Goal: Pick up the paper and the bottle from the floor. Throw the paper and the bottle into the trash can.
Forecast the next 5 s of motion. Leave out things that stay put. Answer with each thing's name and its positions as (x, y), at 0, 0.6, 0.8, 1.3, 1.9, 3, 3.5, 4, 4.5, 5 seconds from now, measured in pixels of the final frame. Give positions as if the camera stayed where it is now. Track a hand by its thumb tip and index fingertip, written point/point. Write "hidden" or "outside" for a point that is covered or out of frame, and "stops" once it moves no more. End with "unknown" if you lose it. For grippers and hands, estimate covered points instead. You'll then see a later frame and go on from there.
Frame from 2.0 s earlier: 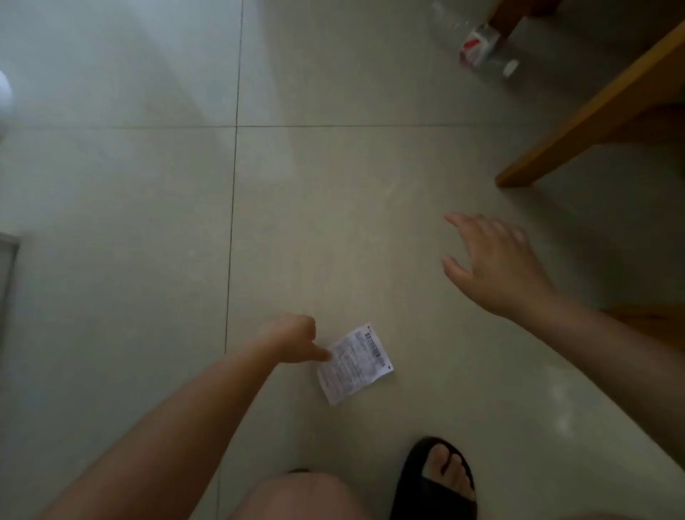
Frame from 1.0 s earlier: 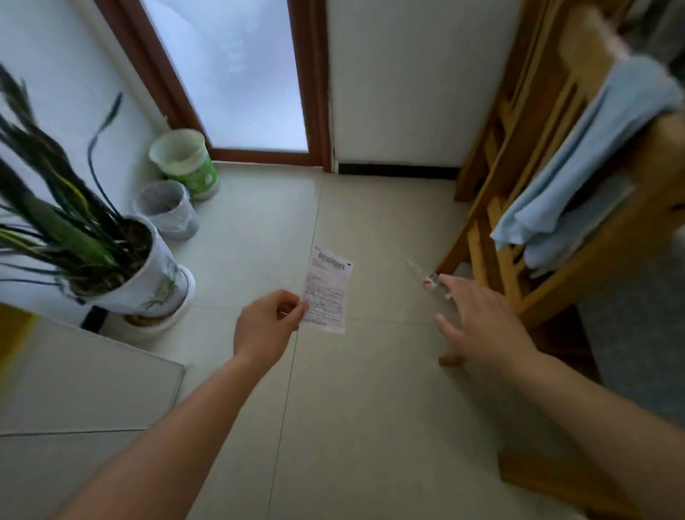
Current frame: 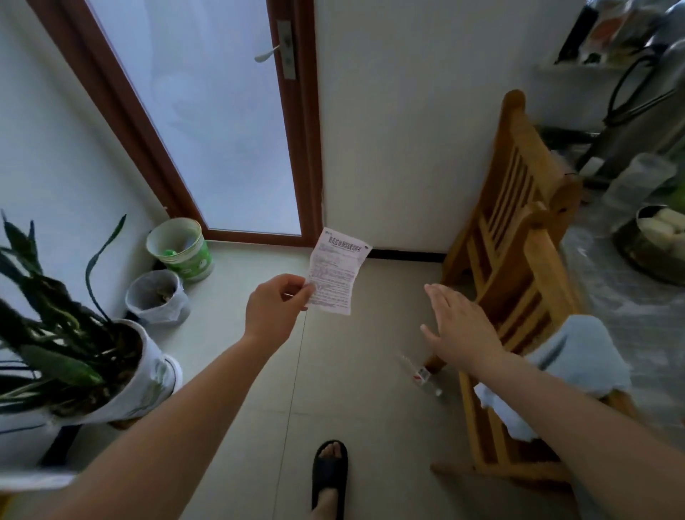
white printed paper leaflet: (336, 271) (344, 302) (350, 323) (353, 348) (317, 333) (182, 239) (151, 240) (150, 236) (162, 258) (169, 285)
clear plastic bottle with red and white label: (420, 374) (420, 374) (420, 374) (418, 371) (387, 329) (229, 170) (182, 165) (172, 177) (191, 216) (176, 239)
left hand: (313, 282)/(311, 284) (343, 288)/(343, 287) (351, 314)/(351, 313) (356, 345)/(356, 344) (321, 315)/(320, 316) (149, 211)/(148, 217) (106, 197)/(103, 196) (113, 182)/(113, 186) (128, 212)/(130, 214) (133, 246)/(134, 246)
right hand: (420, 320)/(427, 280) (417, 342)/(424, 325) (416, 359)/(424, 345) (417, 380)/(429, 374) (384, 330)/(397, 334) (216, 166)/(237, 171) (159, 148)/(181, 159) (149, 149)/(166, 158) (163, 185)/(180, 190) (153, 202)/(166, 200)

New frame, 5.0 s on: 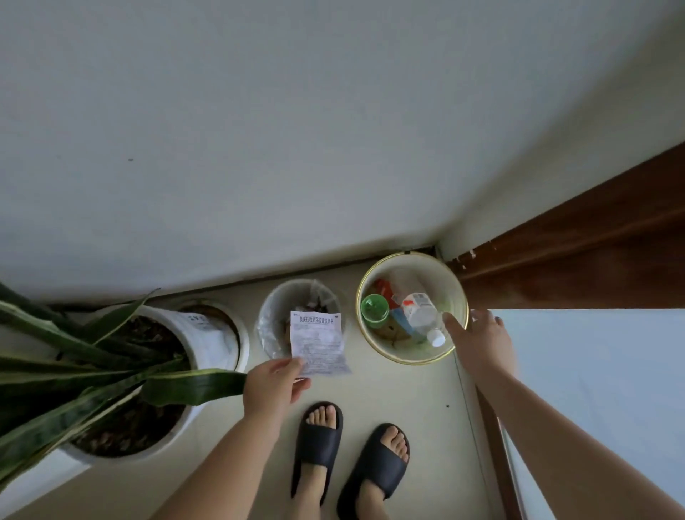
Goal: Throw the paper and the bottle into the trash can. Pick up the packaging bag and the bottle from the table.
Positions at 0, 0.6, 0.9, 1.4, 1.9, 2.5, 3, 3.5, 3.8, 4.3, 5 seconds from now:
white printed paper leaflet: (318, 343) (310, 308) stops
left hand: (301, 361)/(302, 362) (268, 355)/(274, 361) (286, 364)/(289, 363) (492, 176)/(419, 82) unknown
right hand: (446, 310)/(473, 310) (442, 343)/(457, 345) (446, 339)/(462, 335) outside unknown

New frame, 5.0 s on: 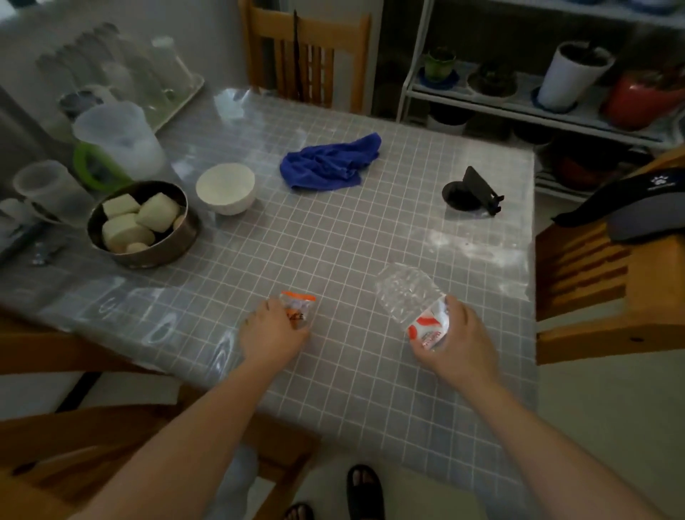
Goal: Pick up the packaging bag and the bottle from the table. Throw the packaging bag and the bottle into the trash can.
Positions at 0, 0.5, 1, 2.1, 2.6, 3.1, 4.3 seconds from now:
small clear and orange packaging bag: (296, 311) (91, 293) hidden hidden hidden hidden outside
crushed clear plastic bottle with red label: (417, 308) (242, 247) outside hidden hidden hidden outside
left hand: (308, 321)/(276, 302) (101, 311)/(35, 289) unknown
right hand: (410, 338)/(444, 296) (233, 288)/(268, 218) outside unknown

